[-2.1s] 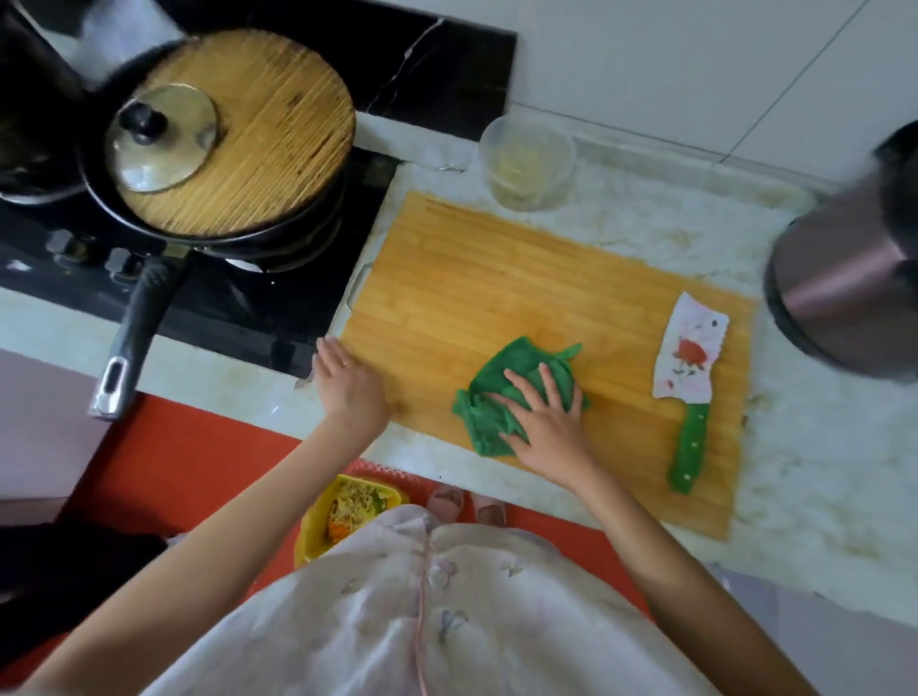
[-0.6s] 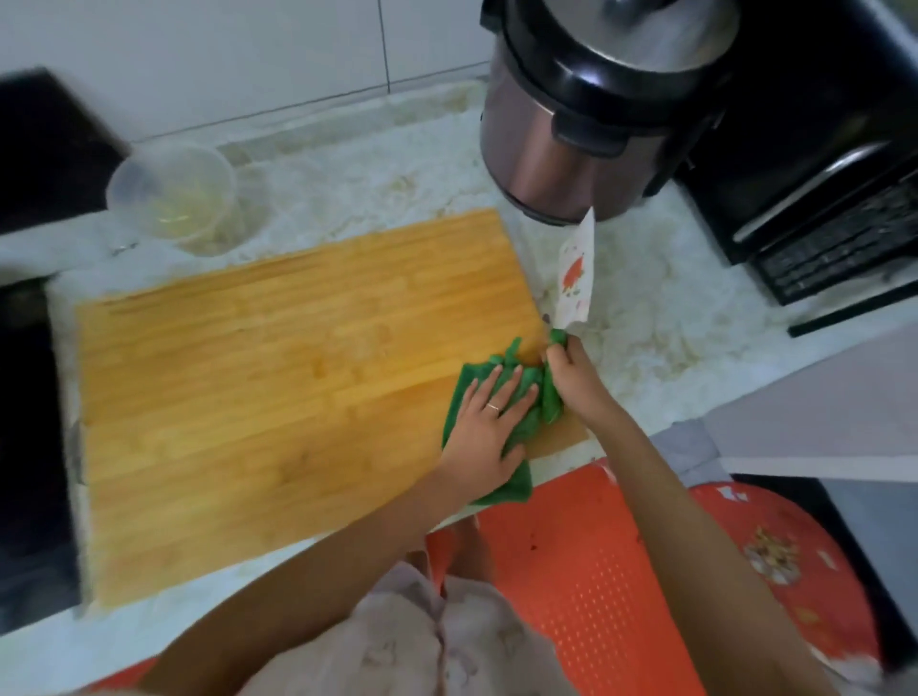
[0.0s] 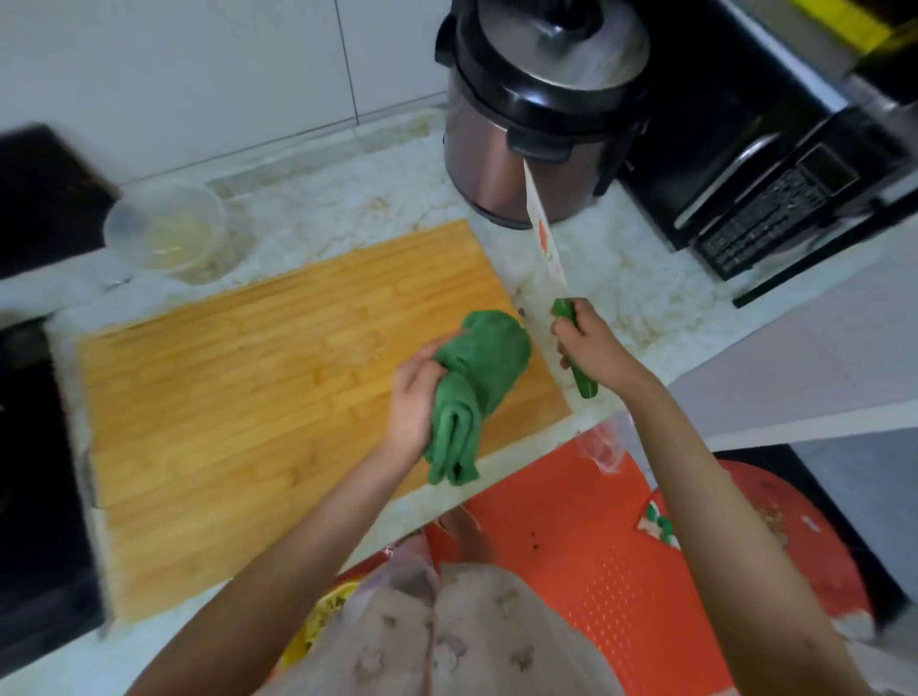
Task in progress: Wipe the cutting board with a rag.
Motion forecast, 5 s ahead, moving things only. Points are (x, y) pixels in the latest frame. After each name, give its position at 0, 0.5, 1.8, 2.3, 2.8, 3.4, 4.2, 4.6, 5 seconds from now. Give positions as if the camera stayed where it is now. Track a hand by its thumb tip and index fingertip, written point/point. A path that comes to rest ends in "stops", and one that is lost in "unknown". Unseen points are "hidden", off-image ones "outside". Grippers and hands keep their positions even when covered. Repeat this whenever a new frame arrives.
green rag: (470, 387) (407, 350) (554, 403) (383, 431) (281, 412) (277, 228) (382, 196) (443, 218) (499, 252)
floral cleaver with green handle: (555, 273) (515, 334) (641, 304) (432, 312) (327, 373) stops
wooden cutting board: (308, 406) (308, 406) (308, 406) (308, 406) (308, 406) (308, 406) (331, 377) (331, 377) (339, 393)
left hand: (444, 366)/(471, 339) (421, 359)/(419, 330) (552, 396)/(573, 407) (346, 428)/(380, 405) (229, 418)/(253, 384) (259, 301)/(270, 282) (426, 365)/(357, 292) (432, 383)/(371, 302) (443, 401)/(389, 314)
right hand: (552, 316)/(552, 312) (536, 375)/(538, 361) (648, 360)/(657, 342) (464, 342)/(470, 326) (349, 356)/(372, 329) (282, 224)/(304, 187) (371, 211)/(353, 180) (448, 220)/(424, 206) (499, 234)/(494, 223)

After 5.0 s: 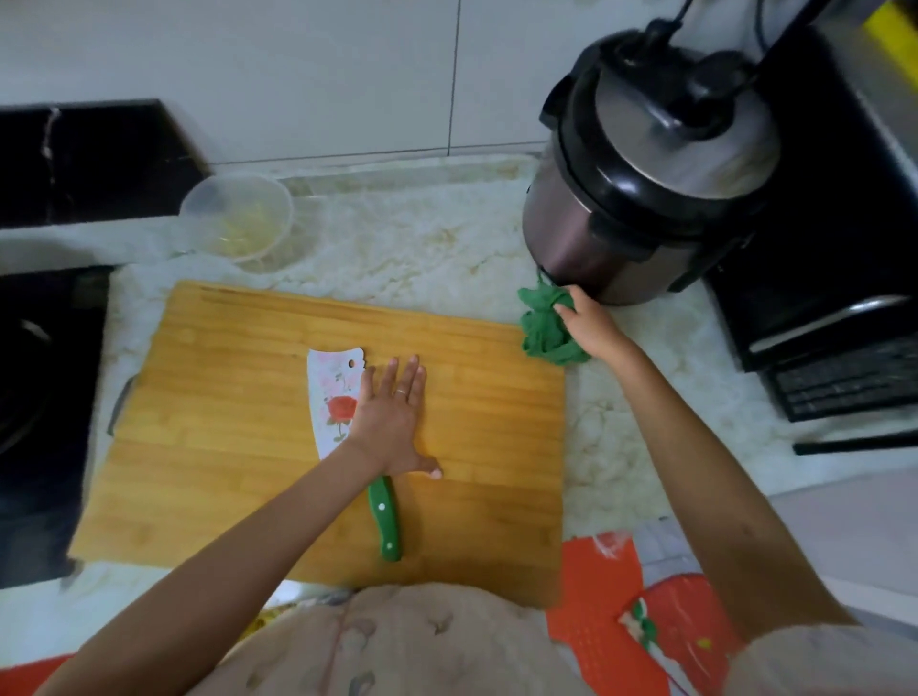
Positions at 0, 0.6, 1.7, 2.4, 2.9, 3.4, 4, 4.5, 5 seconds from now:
green rag: (551, 324) (583, 468) (485, 521) (168, 640) (47, 598) (118, 376) (98, 416) (83, 651) (168, 610)
wooden cutting board: (341, 433) (333, 417) (302, 417) (255, 428) (255, 428) (302, 402) (323, 395) (343, 394) (357, 384)
left hand: (444, 466)/(418, 360) (449, 411)/(401, 319) (245, 555)/(226, 495) (54, 605)/(81, 565) (23, 594)/(13, 545) (77, 345)/(86, 316) (91, 416)/(74, 388) (17, 627)/(42, 612) (128, 596)/(138, 593)
right hand: (556, 307)/(555, 293) (591, 464)/(587, 434) (474, 530)/(505, 500) (148, 624)/(180, 588) (164, 498)/(164, 458) (159, 505)/(199, 411) (154, 504)/(200, 409) (148, 513)/(199, 414) (175, 502)/(200, 417)

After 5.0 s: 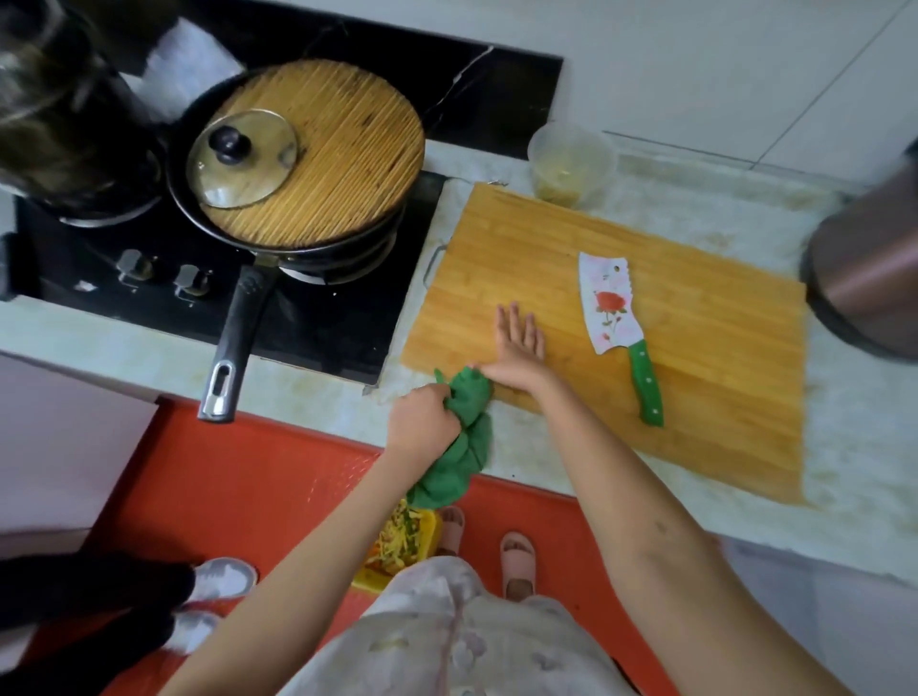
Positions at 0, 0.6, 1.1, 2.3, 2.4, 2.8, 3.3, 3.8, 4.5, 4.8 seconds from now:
green rag: (458, 438) (600, 361) (830, 323) outside outside outside (774, 250) (760, 179) (703, 209) (707, 201)
left hand: (434, 414)/(441, 415) (586, 346)/(600, 293) (852, 293)/(843, 259) outside outside (888, 163)/outside (727, 261)/(747, 203) (730, 127)/(718, 118) (674, 190)/(652, 172) (667, 185)/(660, 164)
right hand: (468, 363)/(499, 308) (629, 354)/(615, 308) (844, 290)/(862, 251) outside outside outside (820, 285)/(814, 230) (829, 149)/(815, 168) (753, 208)/(761, 213) (773, 204)/(771, 203)

